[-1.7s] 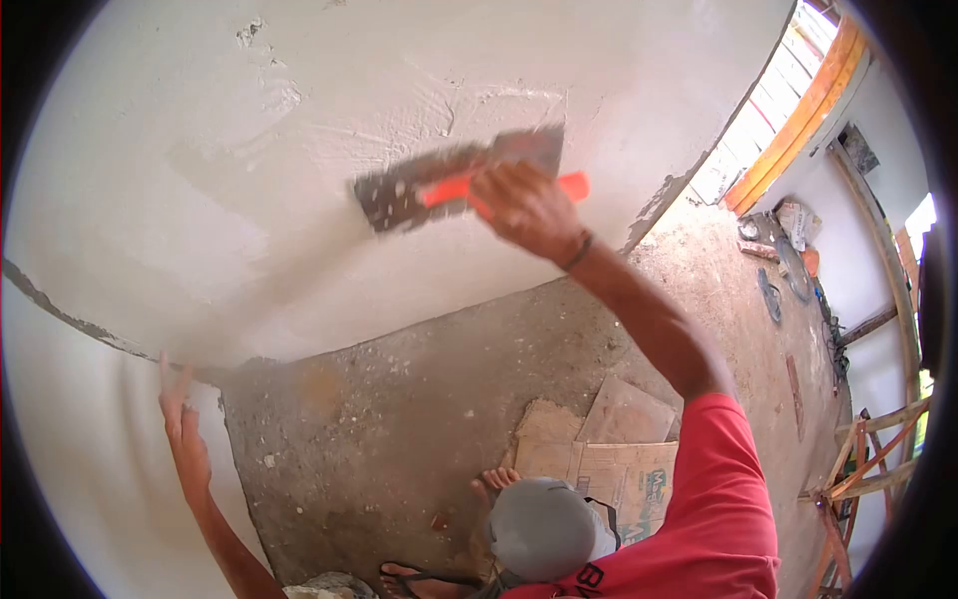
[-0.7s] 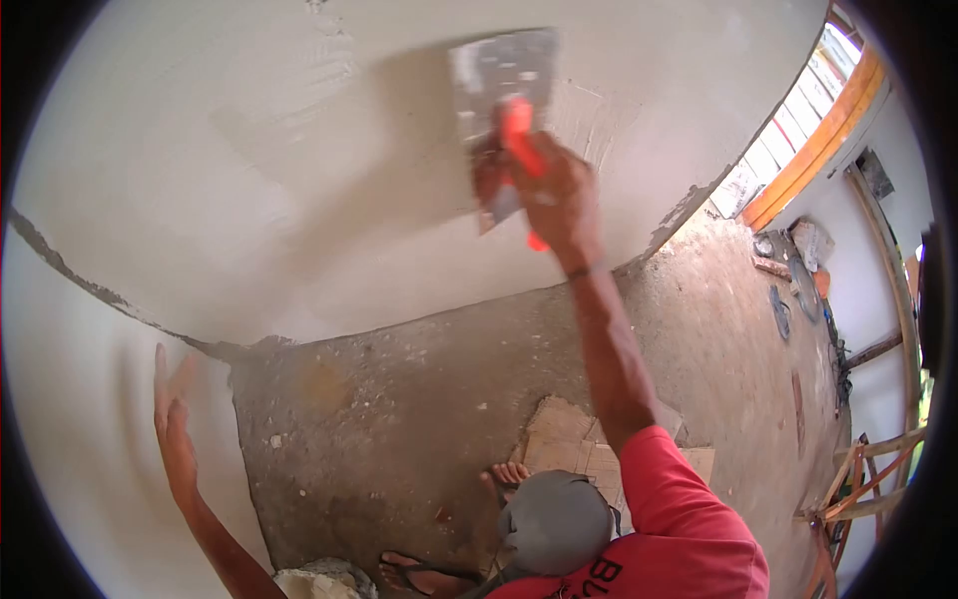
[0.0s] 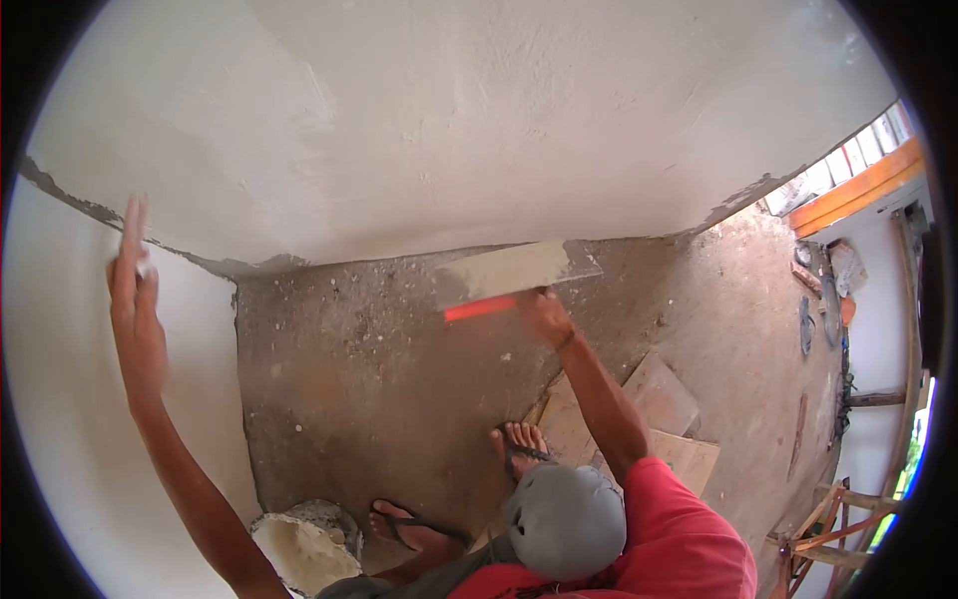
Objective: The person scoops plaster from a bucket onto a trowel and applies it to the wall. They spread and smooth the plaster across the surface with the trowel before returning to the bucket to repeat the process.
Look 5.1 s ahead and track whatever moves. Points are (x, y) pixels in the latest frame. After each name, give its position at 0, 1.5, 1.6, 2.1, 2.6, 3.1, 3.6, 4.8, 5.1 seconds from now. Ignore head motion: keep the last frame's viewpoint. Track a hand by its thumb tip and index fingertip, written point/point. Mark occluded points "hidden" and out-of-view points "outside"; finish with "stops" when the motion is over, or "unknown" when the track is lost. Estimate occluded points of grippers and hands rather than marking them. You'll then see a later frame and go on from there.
metal trowel with orange handle: (516, 279) (565, 259) (554, 266) (558, 218) (749, 25) (598, 261) (647, 182) (417, 266) (401, 176)
left hand: (148, 265)/(135, 208) (140, 158)/(160, 100) (147, 149)/(160, 97) (138, 142)/(160, 93) (126, 146)/(158, 90) (148, 136)/(159, 88) (132, 143)/(153, 95) (130, 158)/(160, 105) (130, 170)/(158, 98)
right hand: (518, 305)/(510, 288) (565, 269)/(558, 256) (552, 274)/(545, 267) (559, 226)/(550, 218) (816, 48)/(777, 12) (599, 266)/(590, 261) (651, 190)/(638, 184) (412, 266)/(406, 265) (389, 204)/(384, 190)

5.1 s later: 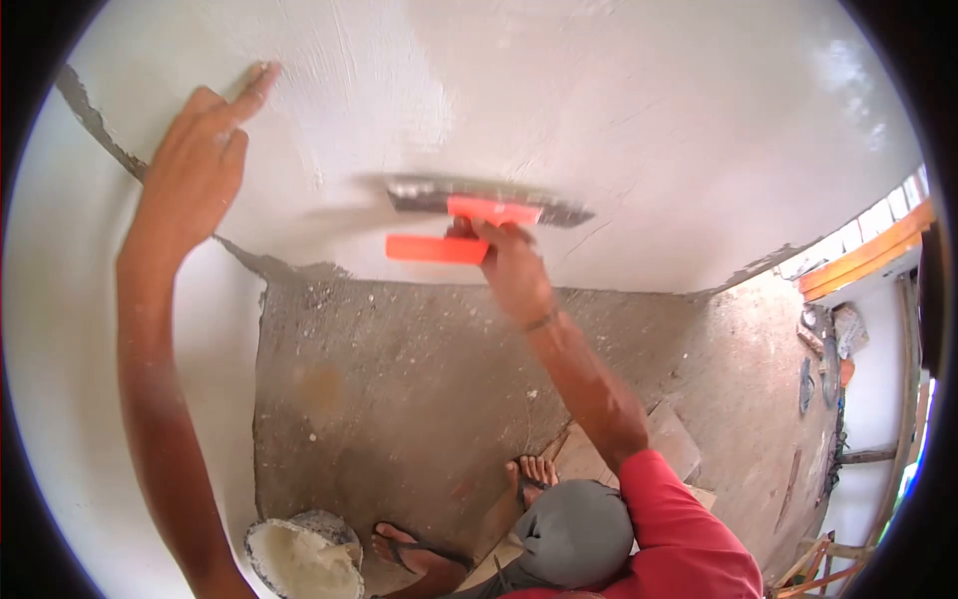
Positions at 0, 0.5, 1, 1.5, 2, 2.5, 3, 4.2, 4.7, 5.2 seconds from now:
metal trowel with orange handle: (486, 213) outside (499, 313) (540, 207) (667, 144) (548, 306) (619, 199) (572, 263) (516, 298) (606, 139)
left hand: (221, 137)/(271, 69) (231, 158)/(277, 80) (242, 147)/(294, 87) (235, 152)/(297, 76) (230, 154)/(283, 66) (241, 124)/(279, 72) (258, 140)/(292, 63) (250, 141)/(287, 76) (255, 138)/(289, 75) (256, 142)/(300, 69)
right hand: (472, 237)/(467, 222) outside (499, 325)/(491, 318) (531, 240)/(524, 219) (733, 189)/(700, 144) (547, 310)/(539, 310) (612, 224)/(610, 202) (575, 277)/(561, 277) (516, 299)/(508, 295) (606, 152)/(590, 127)

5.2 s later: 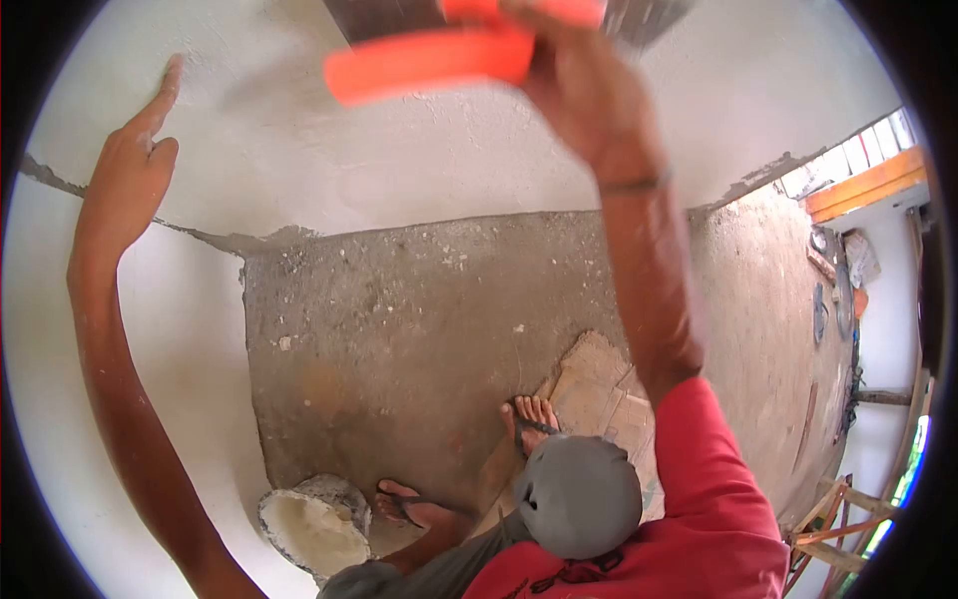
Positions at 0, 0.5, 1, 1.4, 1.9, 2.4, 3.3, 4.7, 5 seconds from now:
metal trowel with orange handle: (501, 22) (540, 244) (542, 194) (573, 231) (616, 290) (657, 237) (561, 36) (677, 27) (690, 17)
left hand: (154, 141)/(179, 63) (148, 146)/(173, 66) (148, 147)/(172, 67) (153, 152)/(174, 63) (284, 314)/(290, 306) (344, 336)/(342, 334) (312, 308)/(323, 320) (316, 306)/(329, 312) (311, 312)/(327, 324)
right hand: (500, 35)/(483, 16) (546, 257)/(540, 245) (544, 196)/(534, 196) unknown

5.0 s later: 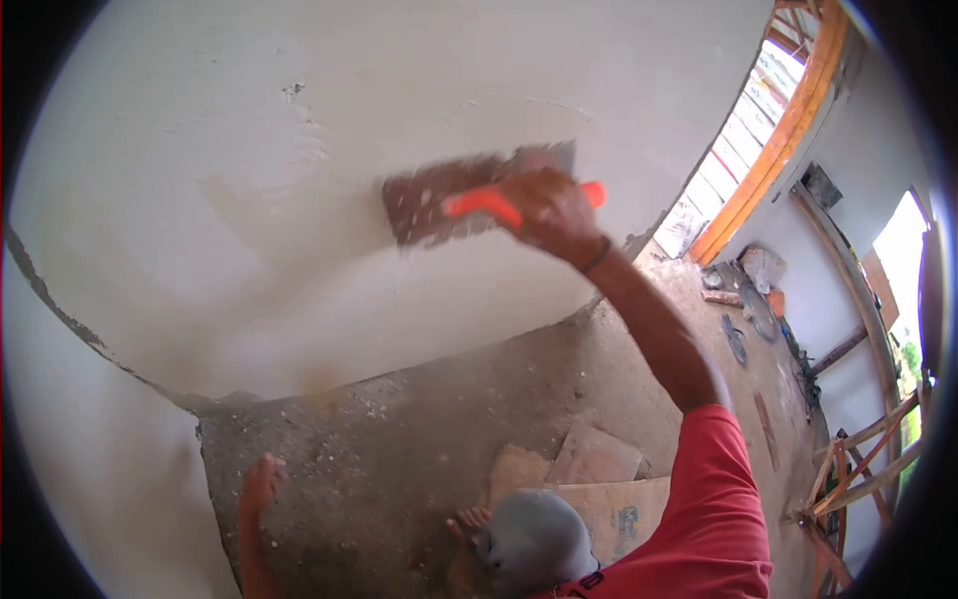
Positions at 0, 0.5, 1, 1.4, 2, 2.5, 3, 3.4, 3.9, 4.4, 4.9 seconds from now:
metal trowel with orange handle: (482, 196) (491, 119) (590, 65) (567, 167) (668, 75) (641, 74) (537, 160) (542, 352) (480, 330) (629, 381) (821, 458)
left hand: (268, 458)/(282, 469) (248, 461)/(262, 471) (264, 460)/(274, 470) (256, 479)/(267, 490) (265, 476)/(275, 486) (258, 470)/(272, 480) (286, 439)/(295, 444) (271, 459)/(278, 470) (268, 452)/(270, 461) (125, 481)/(138, 494) unknown
right hand: (499, 211)/(502, 190) (518, 159)/(532, 158) (610, 94)/(635, 91) (582, 184)/(578, 150) (686, 103)/(694, 111) (648, 75)/(644, 87) (549, 187)/(555, 194) (571, 338)/(556, 340) (508, 339)/(479, 339) (633, 363)/(633, 378) (825, 453)/(807, 454)

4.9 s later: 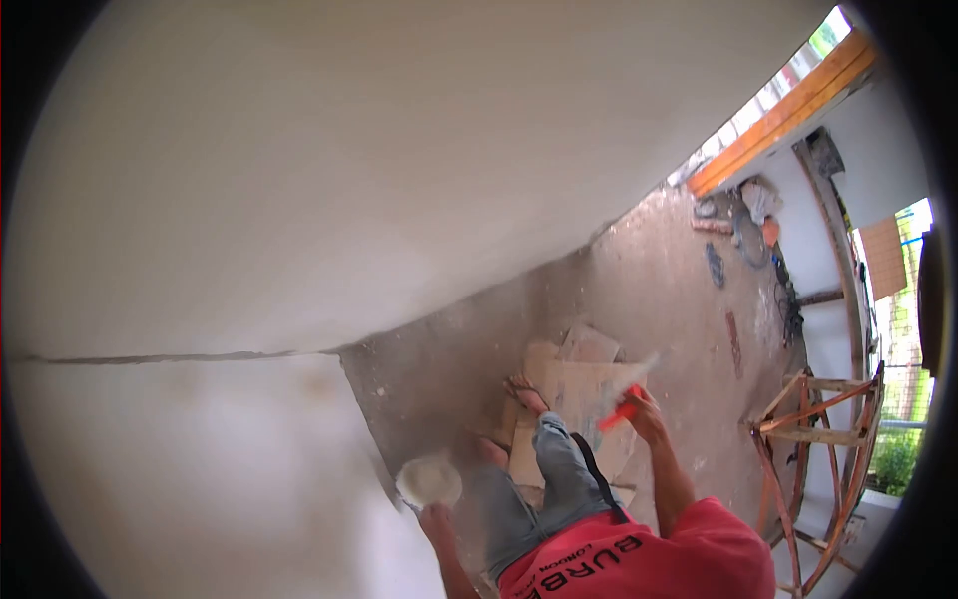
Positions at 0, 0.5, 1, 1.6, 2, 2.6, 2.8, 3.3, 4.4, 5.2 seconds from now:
metal trowel with orange handle: (629, 395) (545, 255) (419, 296) (542, 360) (670, 301) hidden hidden hidden hidden hidden
left hand: (443, 502)/(445, 508) (445, 499)/(452, 503) (445, 494)/(454, 496) (445, 525)/(454, 527) (392, 484)/(406, 489) (351, 444)/(371, 444) (322, 422)/(343, 414) (297, 441)/(318, 430) (264, 429)/(287, 414) (295, 377)/(335, 357)
right hand: (628, 395)/(624, 391) (545, 259)/(548, 253) (434, 311)/(430, 298) (543, 367)/(546, 357) (678, 313)/(655, 300) unknown

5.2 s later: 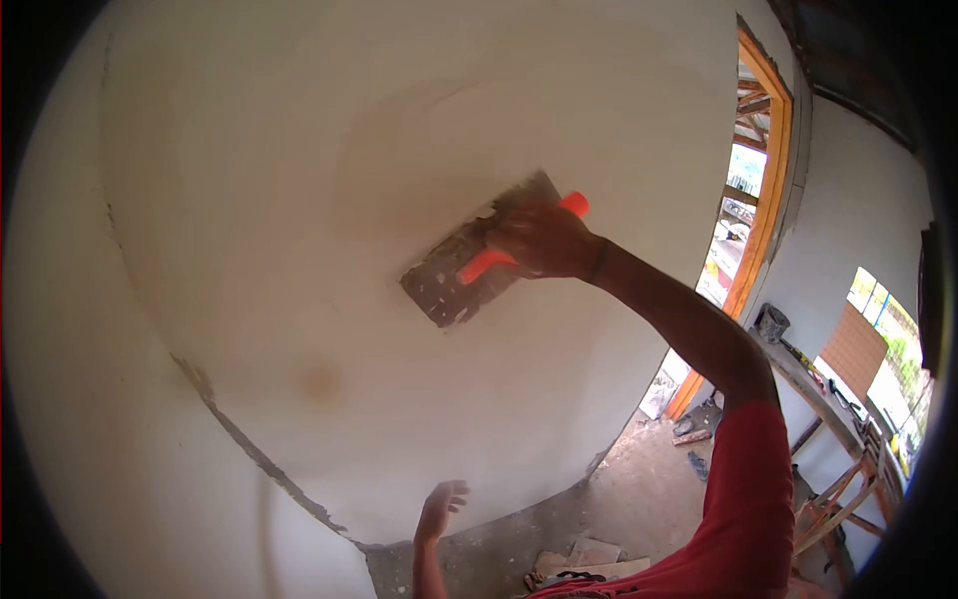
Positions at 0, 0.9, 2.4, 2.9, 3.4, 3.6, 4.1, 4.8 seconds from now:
metal trowel with orange handle: (482, 252) (423, 266) (513, 211) (446, 249) (544, 194) (418, 265) (461, 215) (465, 318)
left hand: (444, 485)/(459, 486) (462, 474)/(479, 473) (378, 552)/(394, 551) (432, 517)/(447, 517) (399, 527)/(413, 526) (413, 503)/(428, 502) (426, 496)/(440, 496) (446, 479)/(461, 476)
right hand: (499, 241)/(485, 212) (442, 287)/(433, 270) (525, 230)/(535, 239) (461, 273)/(473, 250) (537, 215)/(548, 218) (437, 291)/(453, 272) (481, 231)/(480, 213) (476, 328)/(485, 307)

